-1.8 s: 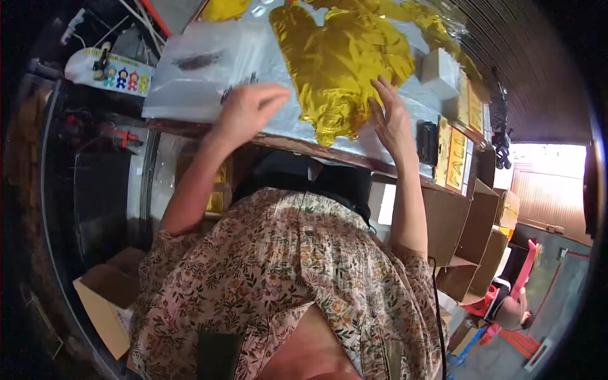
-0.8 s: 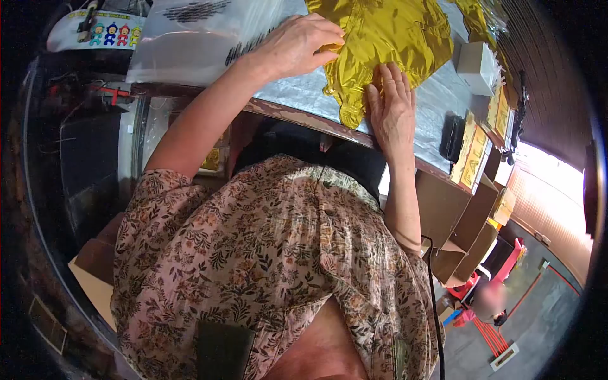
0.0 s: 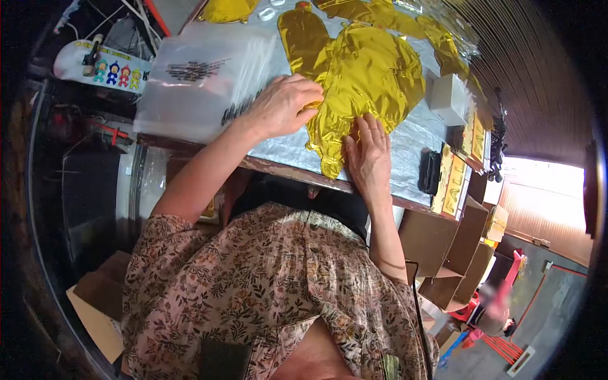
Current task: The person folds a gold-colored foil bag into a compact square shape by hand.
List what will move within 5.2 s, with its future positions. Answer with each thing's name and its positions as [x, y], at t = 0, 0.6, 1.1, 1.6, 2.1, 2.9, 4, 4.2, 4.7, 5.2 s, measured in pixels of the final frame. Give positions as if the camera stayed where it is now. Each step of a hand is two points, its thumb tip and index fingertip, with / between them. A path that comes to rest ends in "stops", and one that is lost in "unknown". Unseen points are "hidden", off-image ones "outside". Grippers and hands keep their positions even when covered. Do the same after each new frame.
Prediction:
left hand: [314, 111]/[317, 98] [315, 107]/[322, 98] [317, 107]/[323, 97] [316, 108]/[319, 100] [315, 105]/[318, 97] [321, 128]/[324, 109] [323, 129]/[326, 103] [326, 129]/[328, 102] [324, 129]/[327, 106] [302, 86]/[298, 74]

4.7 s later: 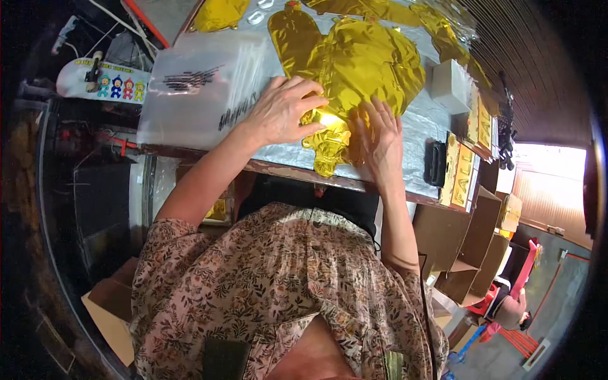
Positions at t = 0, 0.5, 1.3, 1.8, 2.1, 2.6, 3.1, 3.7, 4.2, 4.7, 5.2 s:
gold foil balloon: [350, 82] [346, 82] [344, 80] [353, 82] [358, 82] [360, 82] [356, 82] [359, 83] [359, 84] [365, 81] [367, 83]
left hand: [320, 127]/[322, 103] [295, 85]/[290, 74] [295, 62]/[276, 56] [315, 53]/[307, 53] [347, 78]/[348, 66] [333, 50]/[338, 48] [331, 47]/[333, 41] [336, 47]/[334, 42] [333, 49]/[334, 43] [325, 25]/[327, 20] [364, 54]/[369, 48]
right hand: [361, 121]/[367, 103] [350, 99]/[347, 80] [345, 100]/[351, 79] [346, 100]/[352, 78] [346, 100]/[353, 79] [346, 100]/[354, 82] [347, 100]/[353, 81] [331, 113]/[314, 86] [339, 128]/[322, 97] [331, 132]/[320, 106] [330, 130]/[320, 106]

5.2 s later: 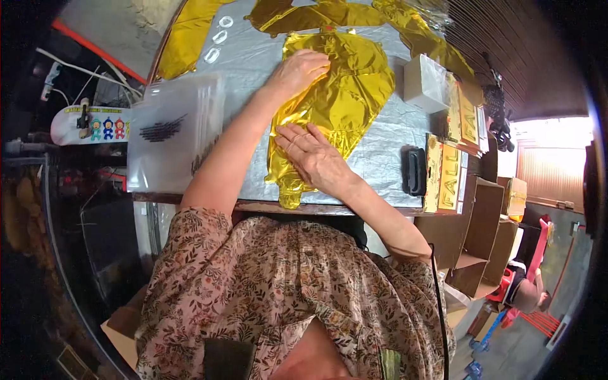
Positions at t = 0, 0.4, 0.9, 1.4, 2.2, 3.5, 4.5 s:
right hand: [294, 159]/[279, 138] [341, 102]/[332, 79] [371, 54]/[385, 56] [369, 34]/[380, 37] [347, 77]/[342, 61] [346, 81]/[335, 60] [341, 83]/[333, 61]

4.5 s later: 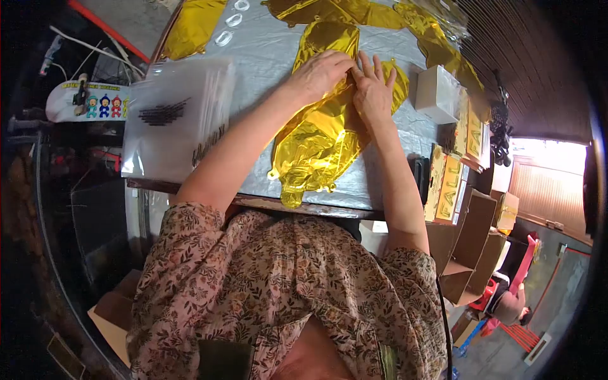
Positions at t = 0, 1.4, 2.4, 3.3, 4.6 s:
left hand: [341, 75]/[353, 64] [343, 74]/[347, 65] [297, 97]/[301, 73] [301, 83]/[307, 59] [315, 94]/[320, 67]
right hand: [355, 83]/[351, 60] [350, 69]/[347, 56] stops

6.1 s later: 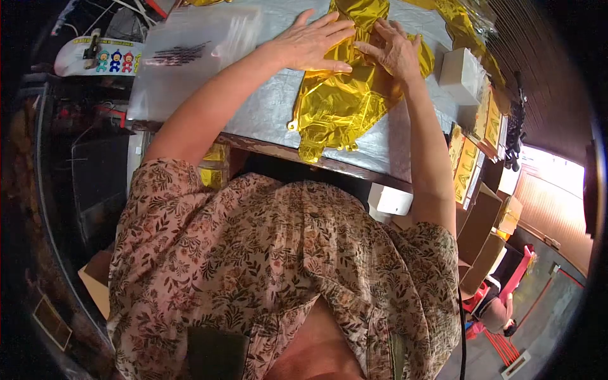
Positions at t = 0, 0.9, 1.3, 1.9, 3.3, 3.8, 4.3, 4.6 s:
left hand: [344, 69]/[351, 28] [344, 69]/[356, 34] [345, 68]/[358, 35] [331, 118]/[350, 76] [361, 27]/[375, 17] [376, 35]/[377, 17] [373, 35]/[382, 26] [368, 37]/[379, 27]
right hand: [356, 47]/[375, 24] [365, 37]/[378, 23] [365, 38]/[370, 24] [366, 39]/[369, 26] [388, 13]/[385, 8] [409, 75]/[424, 88] [420, 68]/[424, 76] [434, 59]/[433, 41]

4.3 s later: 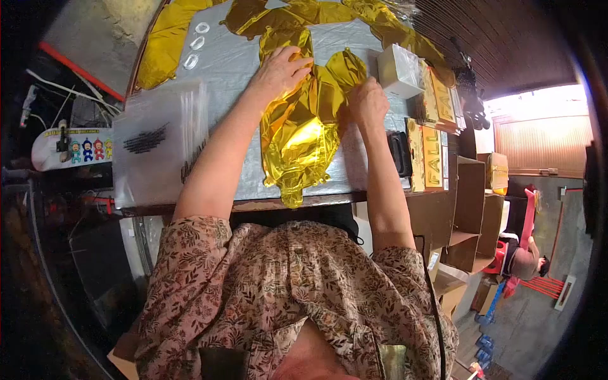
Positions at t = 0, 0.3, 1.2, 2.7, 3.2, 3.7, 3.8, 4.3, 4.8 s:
gold foil balloon: [304, 110] [295, 114] [292, 113] [289, 120] stops
left hand: [305, 69]/[311, 58] [302, 73]/[308, 59] [303, 72]/[312, 53] [316, 50]/[317, 46] [310, 55]/[311, 50] [315, 60]/[313, 53] [315, 61]/[312, 52] stops
right hand: [356, 83]/[364, 88] [363, 71]/[358, 54] [307, 88]/[316, 67] [297, 90]/[317, 70] [297, 90]/[318, 68] unknown

